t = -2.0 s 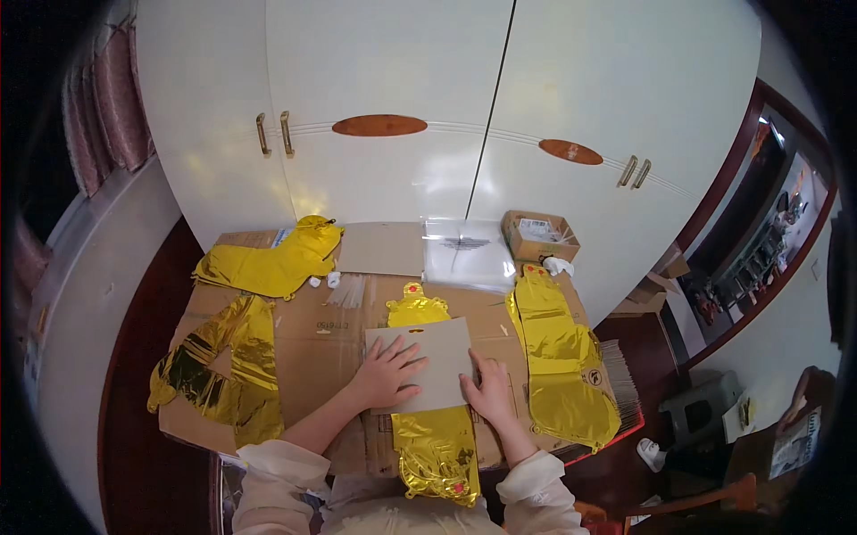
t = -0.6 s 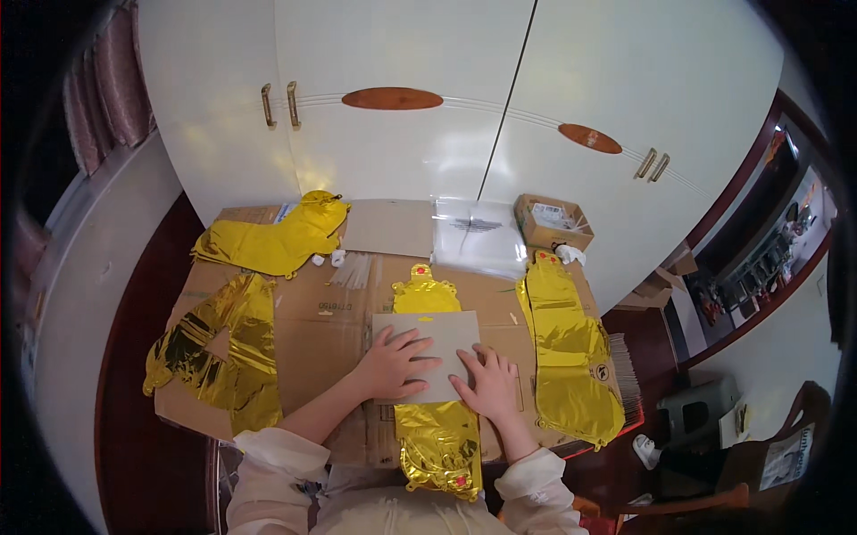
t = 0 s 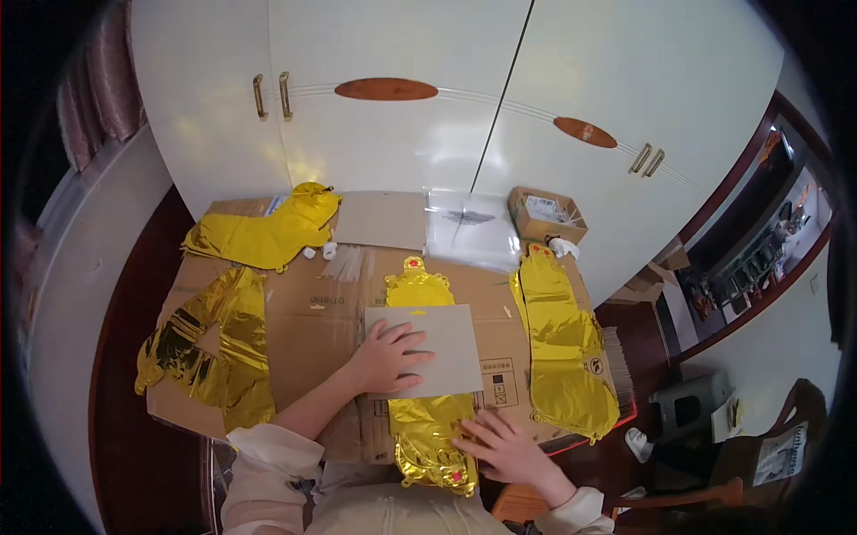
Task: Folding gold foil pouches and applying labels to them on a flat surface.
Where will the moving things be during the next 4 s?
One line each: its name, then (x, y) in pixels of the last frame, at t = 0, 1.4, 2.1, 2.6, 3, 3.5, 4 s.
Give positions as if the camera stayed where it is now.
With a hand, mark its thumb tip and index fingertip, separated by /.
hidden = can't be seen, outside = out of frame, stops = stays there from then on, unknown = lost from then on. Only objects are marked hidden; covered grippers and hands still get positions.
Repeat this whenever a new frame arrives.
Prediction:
gold foil balloon with red valve stickers: (430, 412) (421, 344) (419, 339) (415, 350) (414, 362) stops
grey cardboard card with hang slot: (423, 352) (375, 332) (372, 351) (369, 364) (367, 374) (470, 331) (517, 338)
left hand: (418, 381)/(429, 358) (390, 383)/(388, 362) (450, 438)/(444, 391) (454, 443)/(450, 398) (459, 449)/(450, 404) stops
right hand: (484, 464)/(456, 437) (446, 338)/(452, 328) (443, 330)/(453, 315) (435, 333)/(445, 321) (441, 334)/(446, 327) (525, 305)/(522, 297) (494, 368)/(487, 354)

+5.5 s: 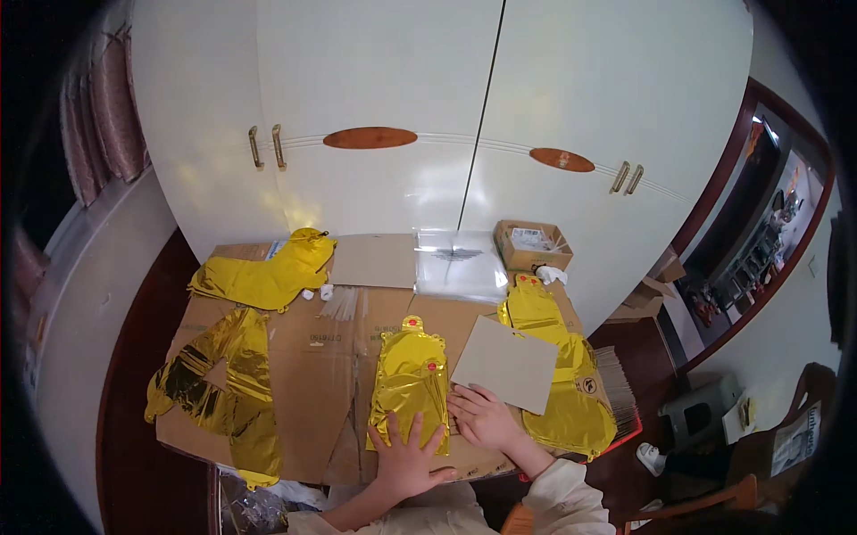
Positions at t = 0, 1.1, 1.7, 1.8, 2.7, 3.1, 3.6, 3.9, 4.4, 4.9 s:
left hand: (455, 474)/(441, 429) (458, 470)/(446, 426) (460, 471)/(446, 426) (460, 471)/(446, 426) (462, 471)/(445, 429) (460, 470)/(444, 427) (461, 471)/(445, 427) (460, 469)/(443, 424) (436, 456)/(422, 425) (424, 478)/(416, 434)
right hand: (460, 420)/(447, 402) (416, 366)/(416, 359) (384, 368)/(391, 365) (383, 368)/(390, 365) (376, 417)/(375, 377) (375, 398)/(385, 362) (372, 364)/(390, 345) (382, 361)/(389, 345) (440, 445)/(435, 431) (437, 448)/(432, 431)

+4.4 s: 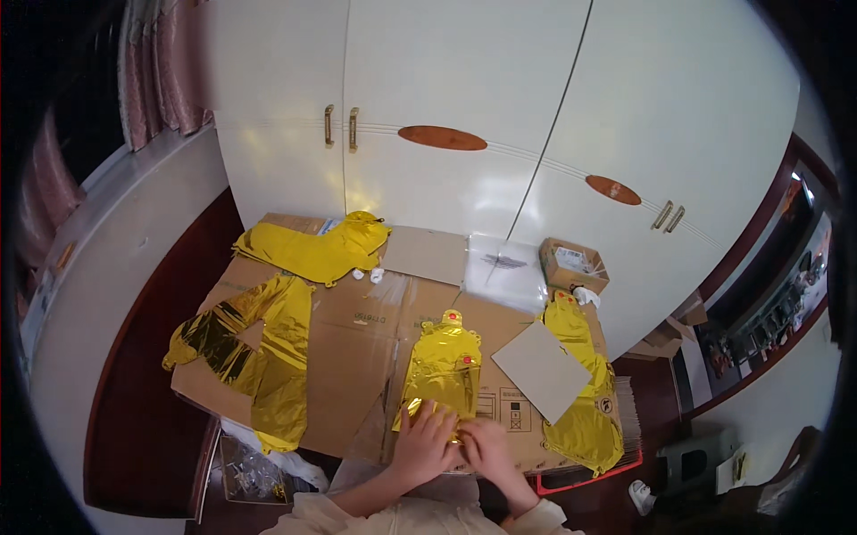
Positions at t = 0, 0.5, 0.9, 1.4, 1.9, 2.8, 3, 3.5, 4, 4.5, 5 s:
gold foil balloon with red valve stickers: (442, 380) (443, 379) (441, 378) (434, 401) (434, 400) (435, 398) (436, 399) (436, 401) (439, 396) (433, 397) (441, 379)
grey cardboard card with hang slot: (542, 370) (542, 370) (542, 370) (542, 370) (542, 370) (542, 370) (542, 370) (542, 370) (542, 370) (526, 361) (425, 456)
left hand: (456, 448)/(450, 415) (440, 467)/(441, 423) (440, 466)/(442, 424) (440, 488)/(439, 449) (449, 496)/(462, 458) (448, 498)/(467, 457) (447, 497)/(467, 456) (449, 498)/(469, 457) (452, 496)/(465, 454) (445, 489)/(445, 447) (370, 467)/(384, 462)
right hand: (462, 437)/(461, 423) (458, 440)/(456, 423) (467, 392)/(466, 370) (470, 402)/(463, 381) (464, 399)/(462, 381) (450, 416)/(444, 390) (439, 409)/(427, 385) (417, 385)/(404, 360) (524, 388)/(541, 346) (537, 408)/(538, 380) (440, 510)/(423, 489)

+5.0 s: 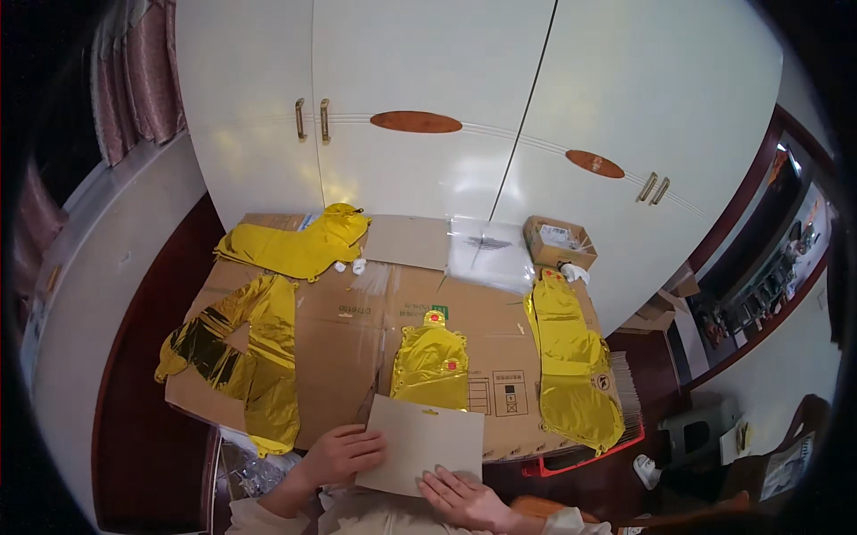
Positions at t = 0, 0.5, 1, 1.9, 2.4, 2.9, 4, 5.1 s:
gold foil balloon with red valve stickers: (431, 374) (431, 374) (431, 374) (432, 362) (422, 382) (425, 414) (428, 424) (427, 426)
grey cardboard card with hang slot: (422, 448) (424, 433) stops
left hand: (367, 463)/(380, 456) (365, 464)/(383, 444) (424, 454)/(423, 417) unknown
right hand: (442, 501)/(423, 481) (438, 440)/(438, 414) (444, 431)/(442, 407) (447, 363)/(450, 351) (450, 394)/(448, 386) (450, 434)/(441, 420) (437, 420)/(436, 393) (437, 448)/(443, 418)

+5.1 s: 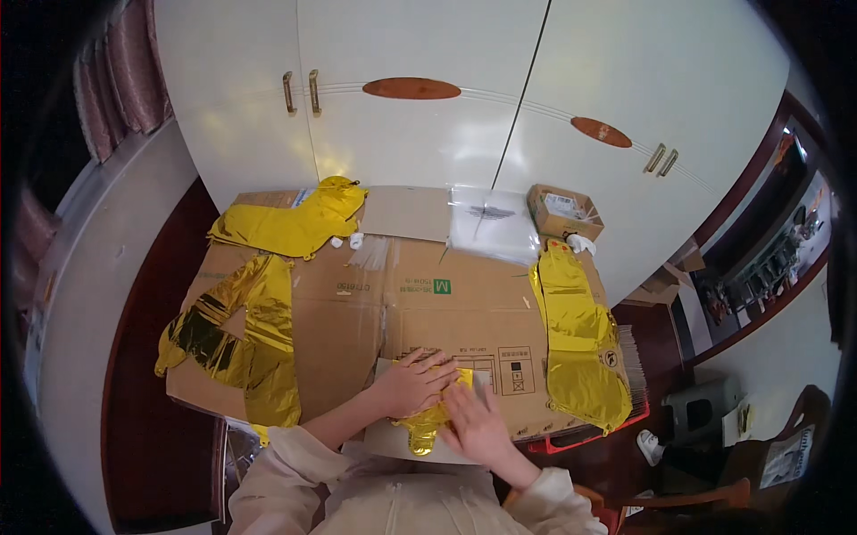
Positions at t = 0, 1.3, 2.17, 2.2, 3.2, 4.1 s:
gold foil balloon with red valve stickers: (431, 407) (441, 388) stops
grey cardboard card with hang slot: (431, 415) (573, 392) (545, 370) stops
left hand: (439, 400)/(453, 370) (445, 384)/(460, 357) (440, 376)/(451, 344) (441, 376)/(450, 344) (440, 358)/(448, 337) (442, 380)/(457, 350)
right hand: (442, 429)/(447, 398) (595, 434)/(588, 420) (436, 417)/(443, 393) (436, 416)/(443, 393) (446, 398)/(450, 389) (437, 417)/(438, 405)

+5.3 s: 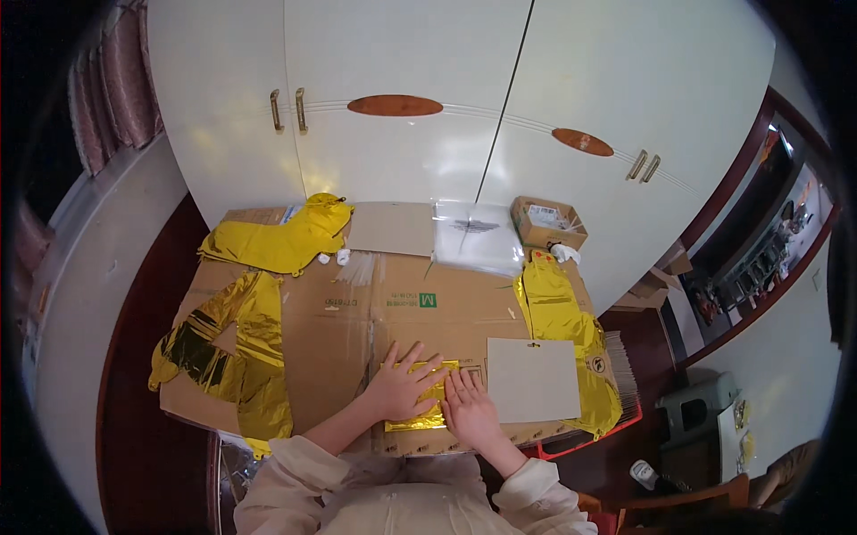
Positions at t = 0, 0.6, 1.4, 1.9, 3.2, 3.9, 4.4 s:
gold foil balloon with red valve stickers: (422, 399) (420, 399) (420, 424) (427, 438) (408, 412) (414, 415) (382, 413)
left hand: (434, 402)/(444, 369) (433, 404)/(435, 362) (395, 456)/(413, 434) (392, 452)/(406, 436) (379, 401)/(387, 393) (398, 422)/(407, 413) (367, 420)/(375, 412)
right hand: (444, 402)/(450, 378) (442, 389)/(449, 363) (448, 426)/(454, 394) (459, 437)/(454, 428) (450, 401)/(448, 395) (432, 382)/(429, 370) (523, 372)/(522, 330)

